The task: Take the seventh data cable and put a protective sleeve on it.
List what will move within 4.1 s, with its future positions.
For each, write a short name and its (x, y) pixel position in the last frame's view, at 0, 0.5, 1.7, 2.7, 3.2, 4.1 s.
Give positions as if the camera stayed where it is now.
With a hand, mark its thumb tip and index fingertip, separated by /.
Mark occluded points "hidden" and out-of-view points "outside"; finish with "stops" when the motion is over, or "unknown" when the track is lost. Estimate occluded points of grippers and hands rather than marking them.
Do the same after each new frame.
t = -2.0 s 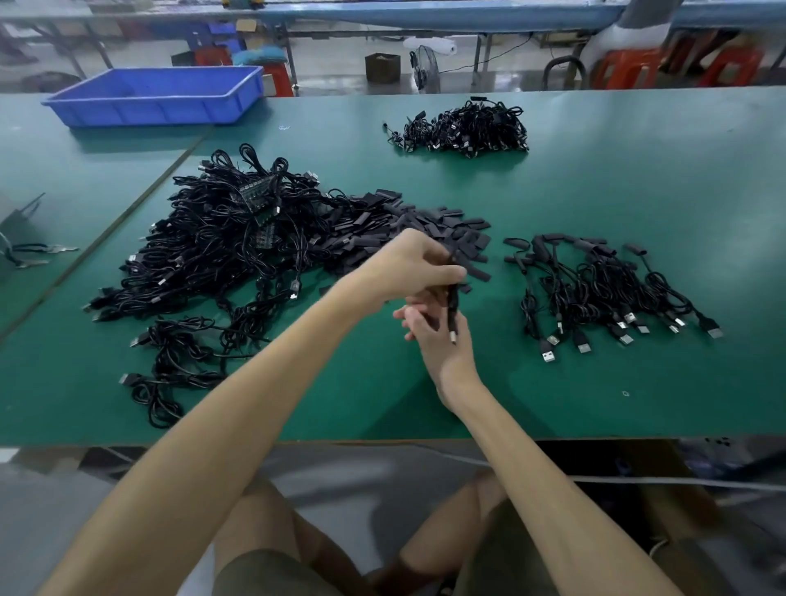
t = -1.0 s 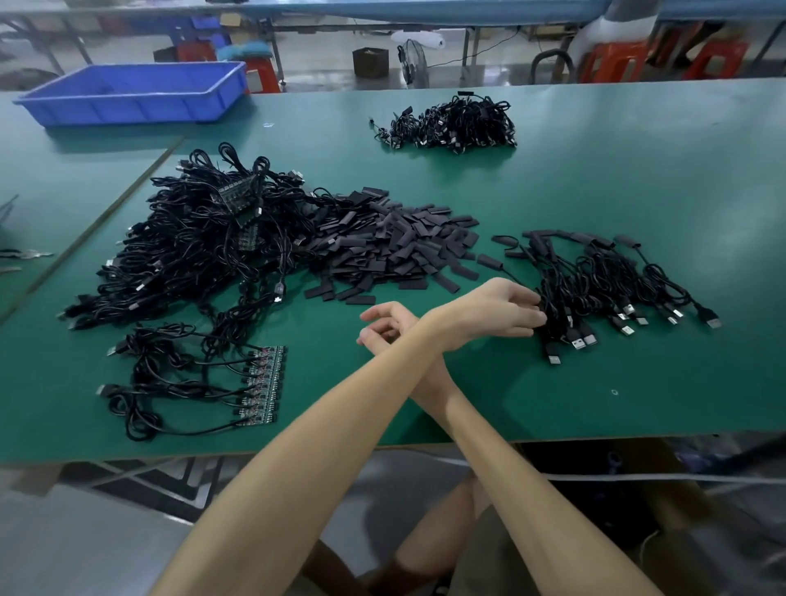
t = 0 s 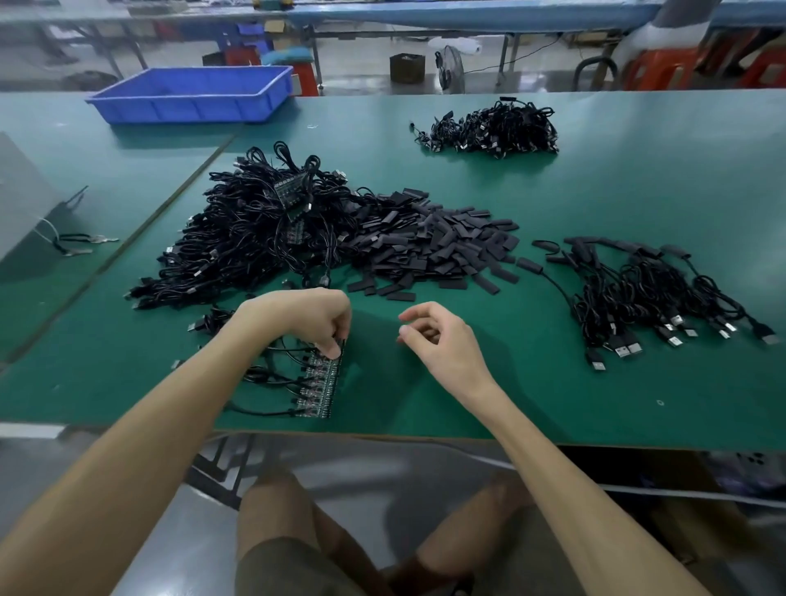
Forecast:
black USB cable with small green board: hidden (313, 328) (332, 330) (427, 358) (429, 380) (430, 388)
circuit board strip with attached cables: (319, 381) (395, 362) (395, 362) (372, 369) (322, 379) (322, 379)
flat black protective sleeve: (400, 296) (400, 296) (400, 296) (400, 296) (402, 294) (407, 323)
left hand: (334, 355)/(336, 340) (399, 323)/(396, 313) (421, 265)/(414, 264) (409, 370)/(384, 290) (396, 295)/(395, 281) (403, 324)/(395, 312)
right hand: (402, 328)/(402, 322) (397, 333)/(403, 342) (385, 325)/(397, 335) (472, 293)/(476, 285) (455, 298)/(450, 289) (446, 308)/(438, 298)

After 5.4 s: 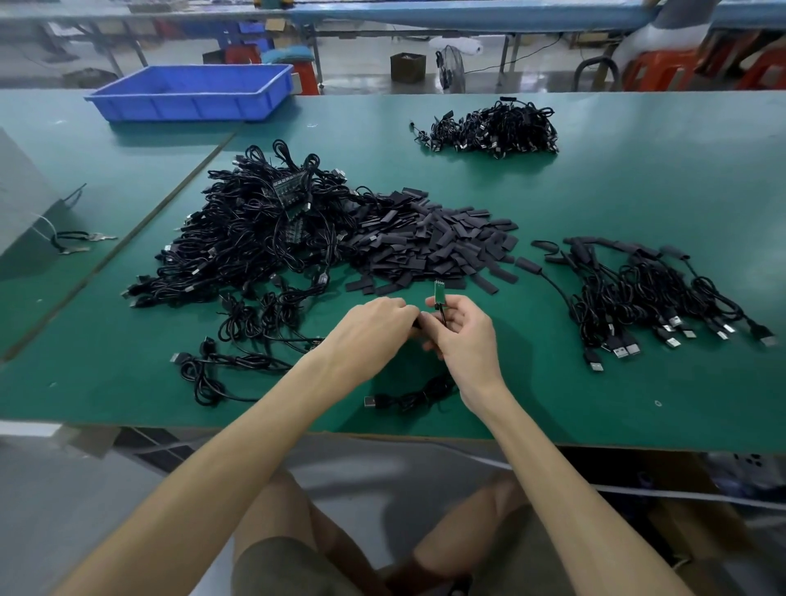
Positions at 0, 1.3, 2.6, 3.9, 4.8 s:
flat black protective sleeve: (414, 320) (390, 310) (401, 324) (396, 328) (393, 330)
left hand: (411, 320)/(407, 324) (349, 308)/(389, 298) (363, 330)/(396, 330) (359, 339)/(396, 327) (370, 331)/(397, 327)
right hand: (421, 312)/(431, 304) (416, 317)/(416, 318) (405, 319)/(417, 324) (406, 320)/(409, 330) (401, 328)/(404, 333)

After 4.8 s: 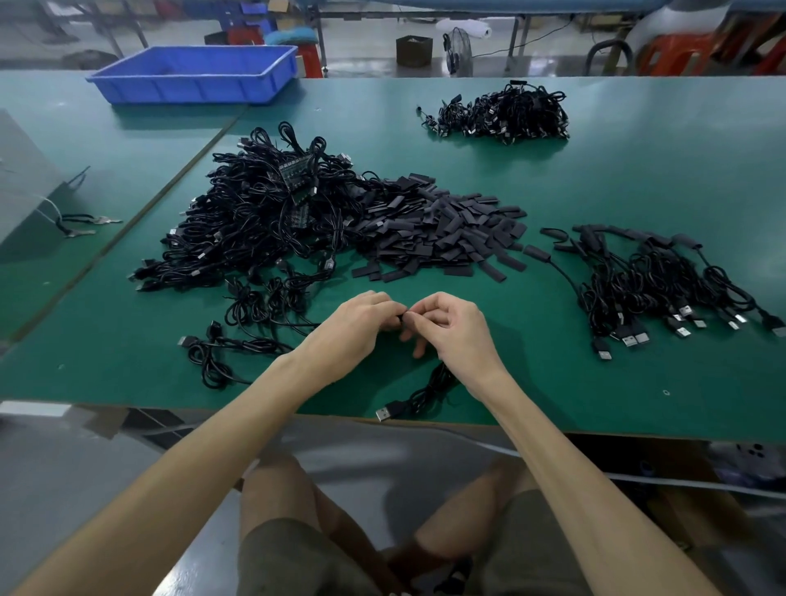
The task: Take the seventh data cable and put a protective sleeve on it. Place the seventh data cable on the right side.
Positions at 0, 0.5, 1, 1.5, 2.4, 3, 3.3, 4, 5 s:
black bundled USB cable with sleeve: (593, 310) (593, 310) (593, 310) (593, 310) (593, 310) (593, 310) (624, 319) hidden hidden
black USB cable with small green board: (432, 390) (433, 387) (433, 386) (433, 381) (493, 287) (572, 313) (596, 323) (604, 314) (604, 314)
circuit board strip with attached cables: (326, 359) (326, 359) (326, 359) (326, 359) (326, 359) (326, 359) (326, 359) (324, 355) (411, 345)
flat black protective sleeve: (400, 317) (393, 306) (395, 301) (393, 292) (505, 240) (529, 251) (549, 257) stops
left hand: (377, 318)/(404, 314) (389, 314)/(389, 297) (379, 294)/(384, 291) (375, 283)/(379, 282) (516, 248)/(499, 263) (572, 300)/(567, 293) (595, 314)/(588, 306) (337, 336)/(338, 316) (398, 301)/(404, 301)
right hand: (408, 315)/(411, 321) (415, 307)/(413, 305) (414, 308)/(416, 305) (412, 304)/(413, 309) (450, 291)/(444, 300) (415, 299)/(419, 311) (421, 298)/(420, 310) (417, 300)/(415, 309) (412, 314)/(426, 331)

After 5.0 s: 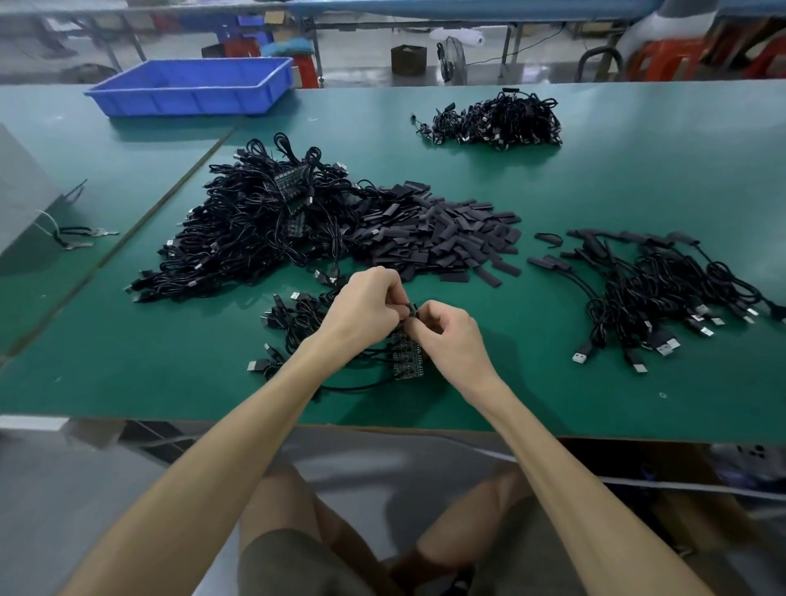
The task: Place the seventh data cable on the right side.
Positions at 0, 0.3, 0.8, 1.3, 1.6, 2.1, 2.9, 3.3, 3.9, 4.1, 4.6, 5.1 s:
black USB cable with small green board: (322, 313) (334, 319) (385, 335) (409, 340) (414, 333) (417, 363) (428, 365) (426, 365) (424, 373) stops
circuit board strip with attached cables: (407, 353) (406, 344) (410, 355) (409, 356) (409, 353) (390, 358) (343, 361) stops
flat black protective sleeve: hidden hidden hidden hidden hidden hidden hidden hidden hidden (415, 320) (411, 312) (414, 303)
left hand: (394, 308)/(400, 308) (407, 274)/(407, 270) (428, 260)/(429, 258) (413, 327)/(401, 325) (398, 343)/(395, 324) (421, 324)/(424, 333) (387, 285)/(375, 282) (397, 283)/(378, 281) (417, 306)/(387, 302) (417, 313)/(401, 314) (426, 293)/(414, 295) (417, 313)/(421, 307)
right hand: (408, 321)/(422, 338) (400, 311)/(407, 324) (429, 305)/(419, 280) (475, 282)/(452, 301) (491, 282)/(466, 304) (487, 285)/(455, 294) (478, 282)/(458, 297) (468, 282)/(449, 295) (452, 286)/(436, 303) (450, 287)/(434, 304) (455, 285)/(435, 302) (445, 286)/(425, 299)

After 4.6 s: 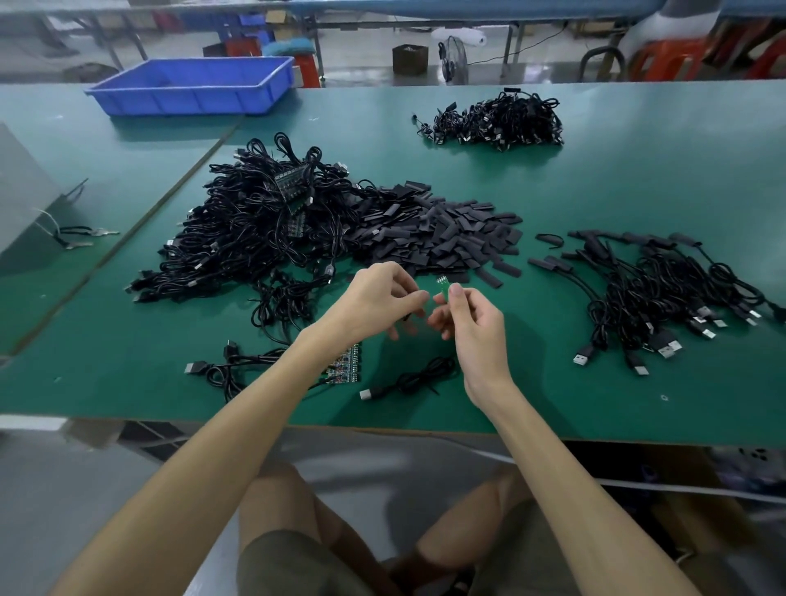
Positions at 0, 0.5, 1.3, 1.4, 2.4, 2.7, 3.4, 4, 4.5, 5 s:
black USB cable with small green board: (425, 375) (425, 377) (424, 393) (424, 394) (424, 398) (420, 393) (421, 395) (423, 397) (424, 399) (418, 397)
left hand: (426, 295)/(415, 297) (418, 315)/(422, 308) (402, 313)/(410, 296) (400, 312)/(410, 297) (398, 317)/(416, 312) (391, 306)/(406, 303) (389, 320)/(400, 312) (392, 319)/(404, 315) (383, 317)/(408, 315) (376, 311)/(401, 306)
right hand: (456, 287)/(436, 304) (446, 288)/(426, 301) (433, 301)/(434, 321) (431, 304)/(435, 322) (419, 307)/(424, 327) (416, 306)/(414, 316) (409, 322)/(407, 324) (404, 324)/(416, 331) (402, 327)/(413, 334) (411, 316)/(410, 323)

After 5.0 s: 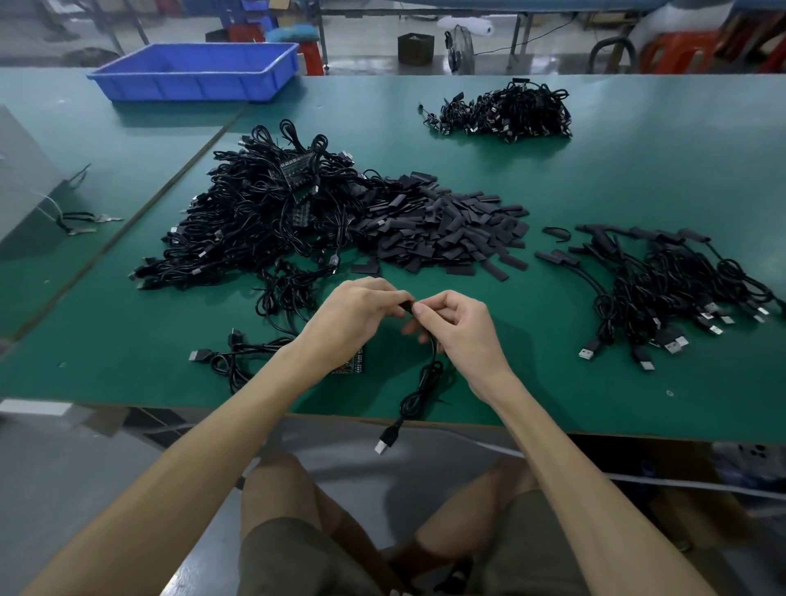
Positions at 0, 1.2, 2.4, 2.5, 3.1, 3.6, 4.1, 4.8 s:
left hand: (381, 302)/(407, 298) (400, 314)/(405, 305) (400, 318)/(405, 308) (401, 316)/(406, 307) (402, 318)/(407, 306) (400, 323)/(407, 308) (401, 322)/(408, 309) (389, 298)/(391, 286)

